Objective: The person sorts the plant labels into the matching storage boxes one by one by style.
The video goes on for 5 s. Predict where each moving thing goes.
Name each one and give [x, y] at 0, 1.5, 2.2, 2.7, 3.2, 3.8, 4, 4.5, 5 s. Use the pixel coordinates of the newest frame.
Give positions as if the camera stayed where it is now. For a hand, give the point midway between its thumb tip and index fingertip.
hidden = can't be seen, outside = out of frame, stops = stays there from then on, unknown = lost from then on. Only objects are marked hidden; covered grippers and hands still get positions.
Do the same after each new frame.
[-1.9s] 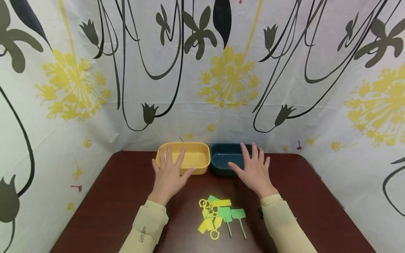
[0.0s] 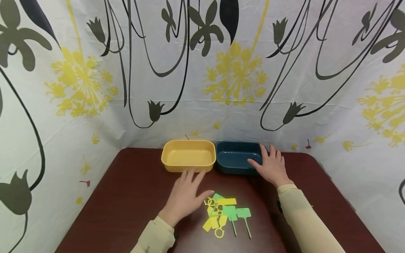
left hand: [212, 180] [225, 202] [226, 208] [225, 214] [223, 214] [222, 209] [220, 207] [220, 206] [219, 203]

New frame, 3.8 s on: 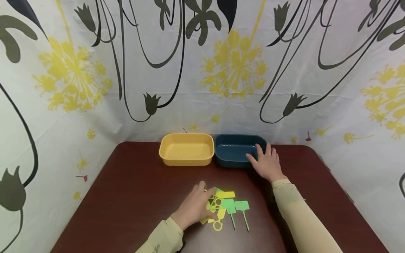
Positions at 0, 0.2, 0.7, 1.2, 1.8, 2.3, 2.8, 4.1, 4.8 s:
yellow plant label with ring: [209, 210] [209, 212] [210, 215] [207, 214] [206, 206] [202, 200] [199, 188] [194, 160] [189, 149]
left hand: [221, 204] [218, 201] [218, 201] [218, 198] [217, 193] [214, 188] [210, 178] [203, 154] [197, 144]

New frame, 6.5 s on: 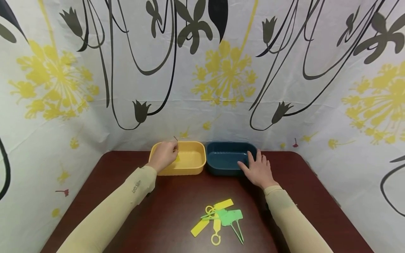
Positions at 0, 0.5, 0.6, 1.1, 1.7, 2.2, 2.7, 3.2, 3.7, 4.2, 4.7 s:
left hand: [180, 152] [180, 152] [180, 153] [186, 157] [197, 162] [204, 171] [216, 193] [223, 203] [228, 205] stops

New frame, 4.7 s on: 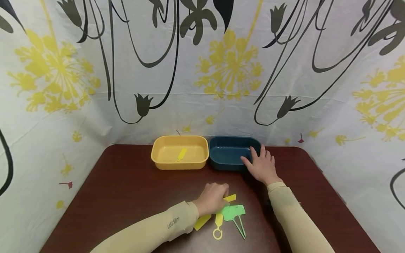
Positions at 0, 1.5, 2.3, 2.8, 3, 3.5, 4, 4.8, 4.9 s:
yellow plant label with ring: [225, 200] [221, 187] [206, 158] [198, 151] [196, 149] [189, 147] [184, 148] [183, 155] [180, 157]
left hand: [231, 202] [227, 189] [211, 161] [202, 152] [199, 150] [192, 148] [185, 149] [182, 152] [182, 152]

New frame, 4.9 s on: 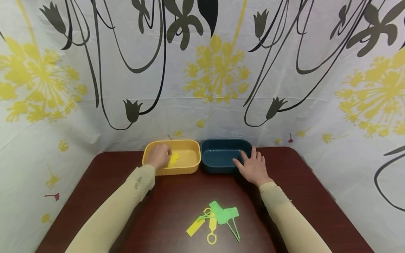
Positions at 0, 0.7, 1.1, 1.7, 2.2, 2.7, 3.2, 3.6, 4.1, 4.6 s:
left hand: [173, 156] [175, 155] [174, 153] [178, 161] [189, 181] [196, 193] [202, 211] [203, 224] [200, 228] [198, 227]

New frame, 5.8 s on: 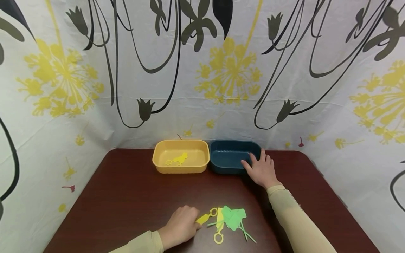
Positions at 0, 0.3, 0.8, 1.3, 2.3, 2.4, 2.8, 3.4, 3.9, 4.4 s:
yellow plant label with ring: [204, 219] [204, 218] [201, 213] [199, 201] [196, 176] [194, 172] [191, 167] [187, 156] [182, 154] [180, 154]
left hand: [203, 227] [202, 227] [199, 221] [196, 208] [193, 184] [193, 180] [190, 174] [184, 165] [181, 160] [180, 160]

